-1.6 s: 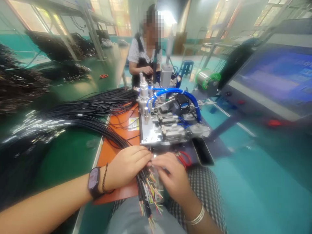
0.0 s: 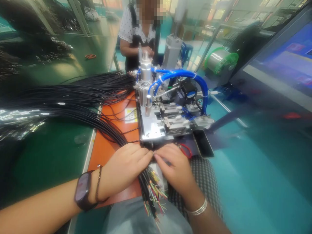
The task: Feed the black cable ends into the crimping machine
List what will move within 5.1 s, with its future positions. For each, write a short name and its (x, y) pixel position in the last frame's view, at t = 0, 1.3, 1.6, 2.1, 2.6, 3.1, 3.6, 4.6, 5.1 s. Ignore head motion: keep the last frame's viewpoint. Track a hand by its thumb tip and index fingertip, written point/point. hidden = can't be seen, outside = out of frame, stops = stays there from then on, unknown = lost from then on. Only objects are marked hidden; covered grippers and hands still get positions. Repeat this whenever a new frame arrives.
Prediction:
left hand: (148, 160)/(153, 155) (145, 160)/(153, 155) (145, 160)/(156, 154) (145, 160)/(158, 153) (146, 160)/(157, 153) (145, 158)/(152, 154) (142, 162)/(145, 161) (138, 162)/(140, 167) (146, 160)/(150, 156)
right hand: (157, 155)/(153, 157) (162, 152)/(161, 152) (161, 150)/(160, 151) (162, 150)/(161, 152) (162, 150)/(161, 153) (159, 150)/(159, 151) (160, 149)/(160, 151) (161, 178)/(151, 176) (160, 163)/(155, 162)

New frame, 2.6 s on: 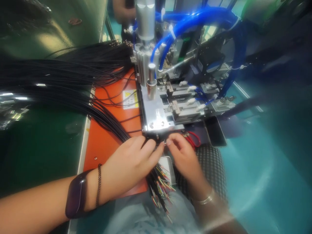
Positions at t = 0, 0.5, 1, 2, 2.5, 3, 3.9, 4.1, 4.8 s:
bundle of black cables: (116, 129) (116, 127) (113, 129) (109, 128) (107, 126) (104, 127) (104, 127) (106, 127) (110, 126)
left hand: (149, 154)/(163, 145) (148, 151)/(157, 146) (144, 156)/(148, 154) (140, 156)/(142, 160) (149, 155)/(154, 149) (148, 153)/(148, 155) (149, 153)/(146, 157) (147, 155)/(157, 146) (151, 153)/(159, 147)
right hand: (168, 141)/(166, 144) (165, 140)/(164, 142) (166, 140)/(166, 142) (168, 176)/(156, 178) (166, 158)/(160, 157) (162, 160)/(159, 160) (157, 150)/(155, 151) (161, 146)/(161, 151) (167, 145)/(168, 149)

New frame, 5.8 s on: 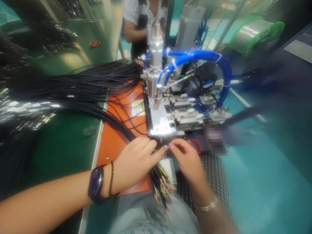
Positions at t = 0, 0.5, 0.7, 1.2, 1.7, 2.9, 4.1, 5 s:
left hand: (154, 154)/(165, 149) (153, 154)/(166, 148) (153, 155)/(166, 148) (152, 156)/(166, 148) (153, 156)/(168, 147) (146, 162)/(147, 160) (155, 160)/(160, 154) (154, 154)/(152, 157)
right hand: (171, 144)/(169, 146) (170, 144)/(169, 146) (171, 145)/(170, 147) (171, 146)/(170, 148) (170, 144)/(170, 149) (170, 145)/(169, 146) (164, 156)/(160, 155) (167, 153)/(163, 156)

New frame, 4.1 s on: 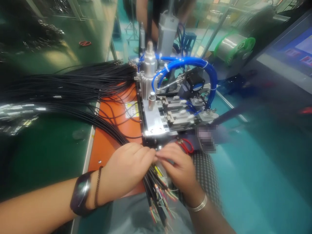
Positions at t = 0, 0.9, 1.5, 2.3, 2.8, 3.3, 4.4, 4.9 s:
bundle of black cables: (116, 134) (116, 132) (118, 131) (119, 130) (121, 131) (120, 131) (110, 129) (108, 130)
left hand: (150, 161)/(154, 155) (149, 156)/(147, 159) (150, 156)/(160, 148) (150, 157)/(160, 150) (148, 159)/(161, 148) (147, 155)/(156, 150) (133, 155)/(145, 150) unknown
right hand: (159, 157)/(155, 156) (161, 154)/(158, 157) (165, 149)/(164, 154) (165, 150)/(164, 153) (165, 145)/(163, 147) (164, 145)/(160, 143) (158, 175)/(150, 173) unknown

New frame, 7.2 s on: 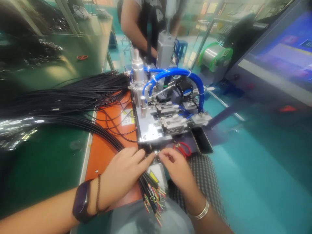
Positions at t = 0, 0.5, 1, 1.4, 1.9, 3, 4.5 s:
left hand: (140, 163)/(156, 155) (141, 168)/(156, 155) (140, 166)/(156, 154) (141, 174)/(155, 157) (142, 175)/(156, 154) (142, 166)/(157, 155) (137, 170)/(142, 164)

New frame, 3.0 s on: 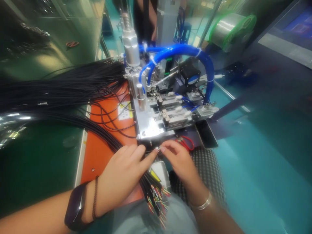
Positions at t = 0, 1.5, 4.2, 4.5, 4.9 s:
bundle of black cables: (110, 139) (110, 141) hidden (89, 133) (108, 138)
left hand: (141, 163)/(157, 151) (136, 168)/(142, 161) unknown

